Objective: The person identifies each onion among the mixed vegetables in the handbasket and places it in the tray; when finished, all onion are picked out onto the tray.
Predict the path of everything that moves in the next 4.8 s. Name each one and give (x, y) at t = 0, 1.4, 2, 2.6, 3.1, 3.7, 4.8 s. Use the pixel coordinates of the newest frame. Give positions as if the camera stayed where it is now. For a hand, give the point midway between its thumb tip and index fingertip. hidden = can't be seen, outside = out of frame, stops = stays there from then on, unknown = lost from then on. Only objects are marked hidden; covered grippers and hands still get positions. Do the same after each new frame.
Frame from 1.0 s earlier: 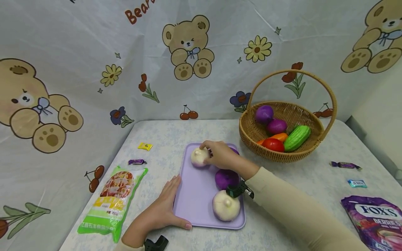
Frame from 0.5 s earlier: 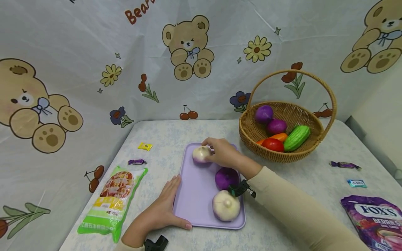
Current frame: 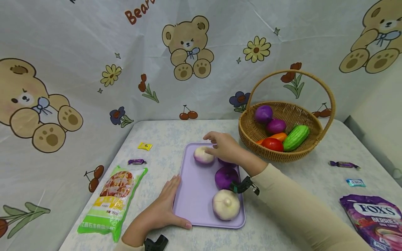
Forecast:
right hand: (207, 146) (249, 108) (261, 98) (264, 99) (265, 102) (268, 109) (266, 111)

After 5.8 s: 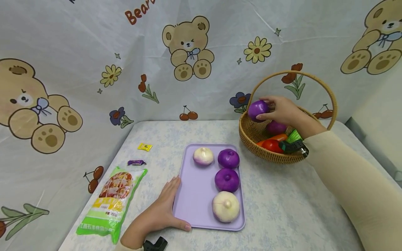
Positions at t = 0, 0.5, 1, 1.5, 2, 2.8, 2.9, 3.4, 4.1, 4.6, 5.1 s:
dark purple onion: (258, 111) (245, 114) (223, 130) (207, 155) (201, 177) (201, 179) stops
right hand: (260, 108) (248, 111) (226, 128) (208, 153) (201, 176) (202, 177) (202, 177) (203, 174) (213, 148) (237, 123) (257, 109)

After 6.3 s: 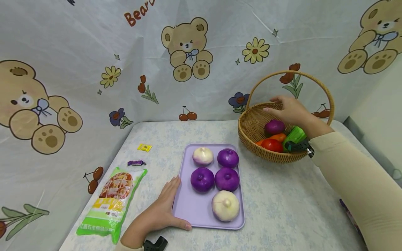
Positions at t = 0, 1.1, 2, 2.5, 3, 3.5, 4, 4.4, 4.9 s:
magenta onion: (274, 128) (274, 128) (273, 127) (272, 126) (272, 125) (266, 119) (257, 114) (243, 122) (223, 142)
right hand: (270, 105) (273, 116) (276, 124) (275, 124) (273, 123) (267, 117) (260, 112) (245, 121) (226, 143)

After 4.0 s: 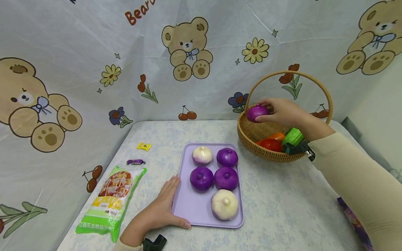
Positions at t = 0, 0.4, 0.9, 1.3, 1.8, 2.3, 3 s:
magenta onion: (257, 114) (243, 121) (223, 141) (213, 156) (203, 181) (200, 199) (200, 204)
right hand: (259, 112) (245, 121) (225, 142) (215, 158) (206, 186) (202, 204) (202, 208)

